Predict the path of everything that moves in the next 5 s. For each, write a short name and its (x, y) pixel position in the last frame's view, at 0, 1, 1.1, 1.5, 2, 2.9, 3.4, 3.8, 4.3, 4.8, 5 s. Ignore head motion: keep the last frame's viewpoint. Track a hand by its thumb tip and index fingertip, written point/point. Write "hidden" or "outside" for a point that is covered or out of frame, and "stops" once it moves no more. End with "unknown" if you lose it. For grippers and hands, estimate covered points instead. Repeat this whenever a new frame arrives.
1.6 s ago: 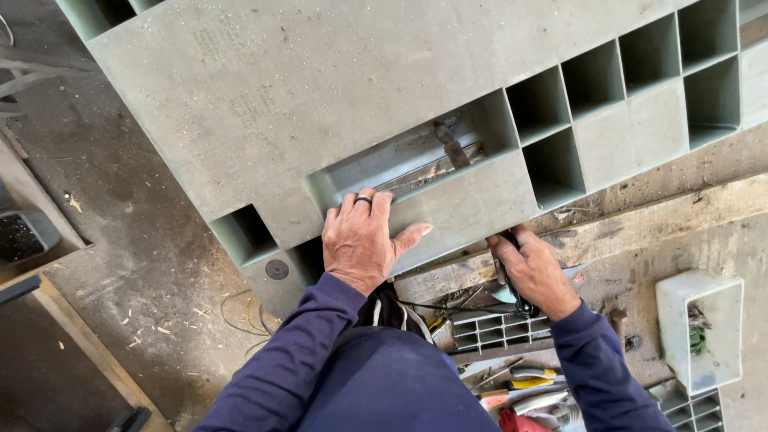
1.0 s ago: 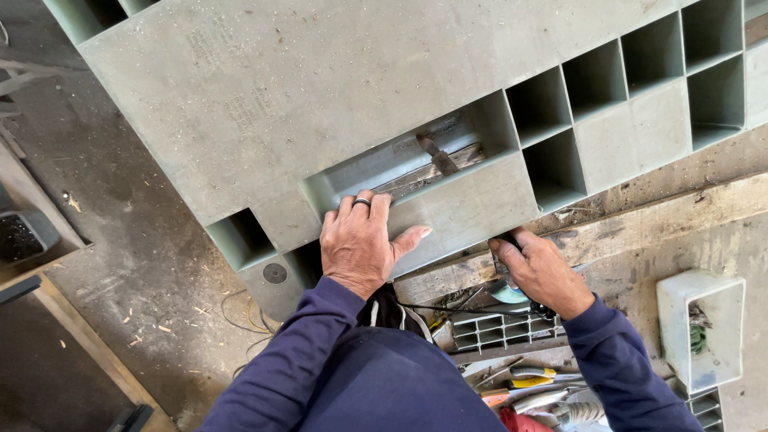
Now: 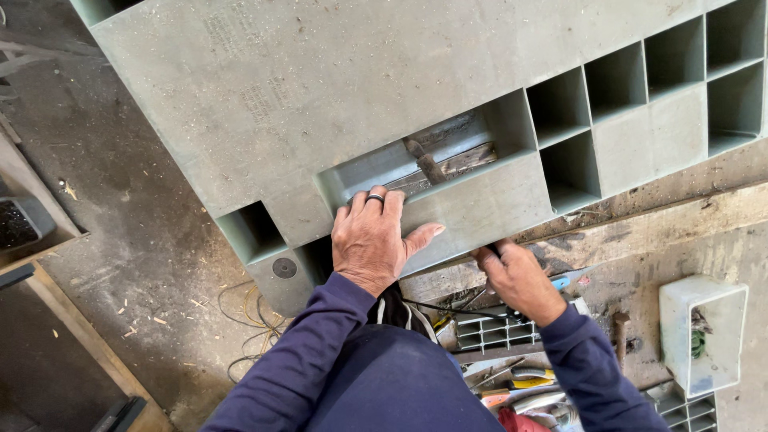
soldering iron with green and black handle: (434, 175) (421, 182) (424, 181) (434, 176) (453, 170) (455, 172) (450, 173) (449, 173) (444, 176) (441, 177) (434, 180)
left hand: (442, 231)/(396, 204) (424, 228)/(400, 198) (422, 229)/(398, 198) (421, 230)/(396, 197) (424, 230)/(398, 198) (427, 231)/(398, 201) (428, 230)/(398, 200) stops
right hand: (480, 249)/(480, 255) (420, 264)/(422, 259) (421, 261)/(423, 255) (428, 254)/(426, 255) (448, 249)/(445, 249) (476, 251)/(480, 239) (483, 252)/(486, 241) (478, 254)/(483, 241) (474, 254)/(478, 247) (471, 256)/(474, 249) (465, 259)/(463, 260)

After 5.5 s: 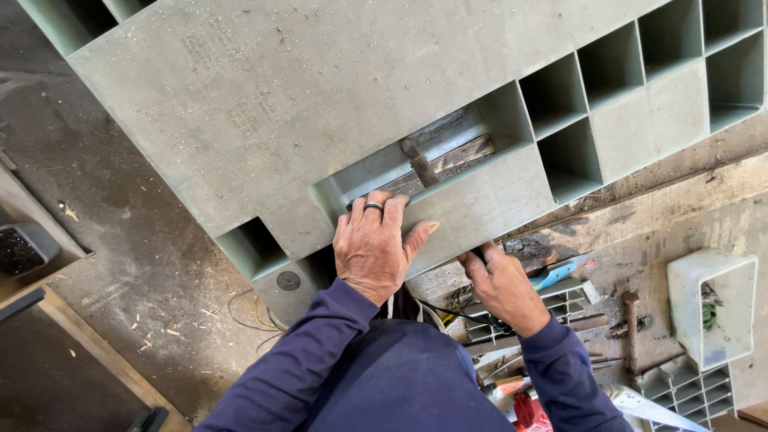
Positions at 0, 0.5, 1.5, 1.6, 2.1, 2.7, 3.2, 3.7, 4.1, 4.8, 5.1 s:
soldering iron with green and black handle: (427, 176) (440, 171) (467, 157) (466, 159) (434, 175) (443, 173) (449, 169) (459, 164) (440, 173) stops
left hand: (435, 225)/(403, 200) (436, 225)/(402, 199) (424, 234)/(404, 198) (423, 236)/(404, 199) stops
right hand: (465, 251)/(469, 249) (468, 250)/(468, 247) (468, 242)/(470, 234) (471, 244)/(470, 237) (455, 260)/(455, 244) (451, 260)/(455, 247) (457, 256)/(456, 245) (463, 252)/(461, 242) (458, 260)/(458, 247) stops

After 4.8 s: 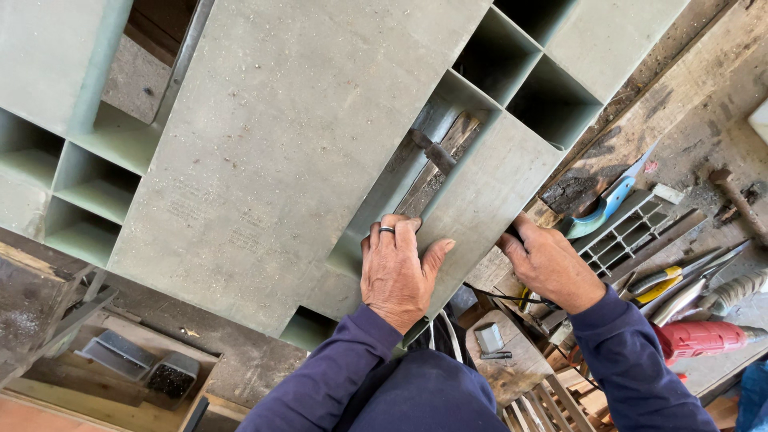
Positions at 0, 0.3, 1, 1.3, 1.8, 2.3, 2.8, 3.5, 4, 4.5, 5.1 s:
soldering iron with green and black handle: (444, 163) (444, 163) (457, 147) (454, 150) (459, 139) (450, 156) (434, 179) (447, 163) (465, 134) (453, 151) (462, 140)
left hand: (451, 244)/(415, 221) (451, 243)/(415, 220) (452, 244)/(416, 221) (454, 241)/(417, 220) (456, 234)/(416, 222) (460, 228)/(417, 220) stops
right hand: (504, 237)/(503, 221) (503, 236)/(503, 219) (519, 219)/(511, 198) (531, 213)/(523, 193) (532, 202)/(527, 182) (528, 207)/(523, 189) (520, 218)/(514, 206) (526, 218)/(524, 208) (533, 196)/(532, 182) (533, 208)/(533, 202) (538, 196)/(534, 181)

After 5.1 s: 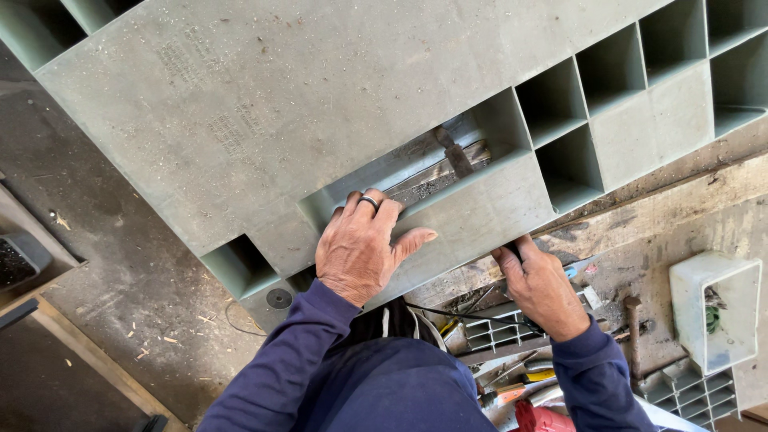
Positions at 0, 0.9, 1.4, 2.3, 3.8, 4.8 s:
soldering iron with green and black handle: (462, 167) (482, 309) (520, 319) (461, 193) (465, 187) (481, 187)
left hand: (433, 238)/(393, 212) (399, 217)/(393, 217) (338, 212)/(336, 202) (371, 143)/(374, 114) (356, 173)/(362, 122) (363, 170)/(368, 111)
right hand: (501, 247)/(502, 233) (480, 334)/(475, 337) (488, 350)/(517, 315) (480, 227)/(487, 178) (488, 218)/(485, 173) (505, 213)/(491, 171)

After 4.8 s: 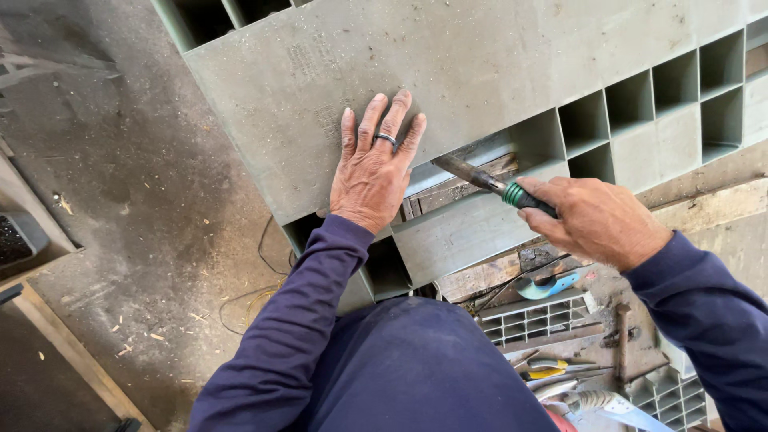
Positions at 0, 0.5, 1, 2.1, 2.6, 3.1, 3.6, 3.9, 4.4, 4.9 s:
right hand: (530, 215)/(517, 180) (527, 212)/(520, 178) (522, 217)/(517, 175) (529, 209)/(517, 172) (544, 215)/(534, 187) (534, 213)/(524, 175) stops

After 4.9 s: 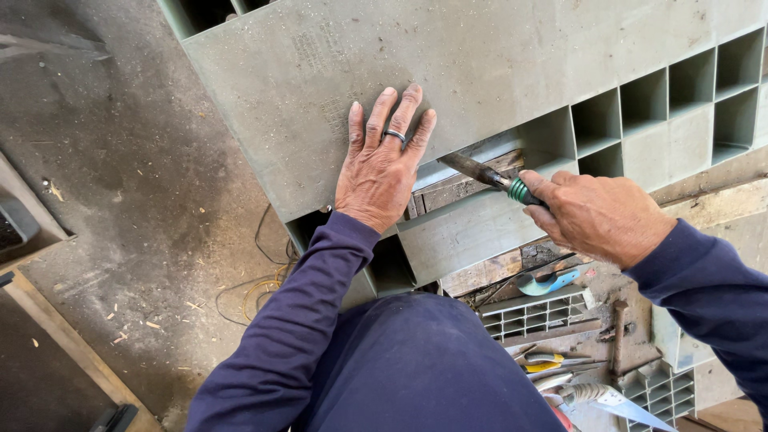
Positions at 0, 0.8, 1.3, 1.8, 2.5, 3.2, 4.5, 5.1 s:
soldering iron with green and black handle: (512, 187) (524, 186) (508, 190) (484, 199) (468, 198) (463, 210) (480, 209) (486, 206)
left hand: (405, 159)/(432, 112) (406, 155)/(431, 110) (411, 158)/(433, 111) (467, 259)/(483, 214) (499, 283)/(523, 231) (496, 301)/(519, 259) (435, 115)/(443, 96) (434, 111)/(442, 94)
right hand: (534, 211)/(532, 177) (547, 209)/(538, 179) (524, 212)/(521, 181) (524, 208)/(493, 197) (505, 236)/(485, 198) (483, 250)/(473, 221) (486, 261)/(487, 238) (491, 253)/(489, 232)

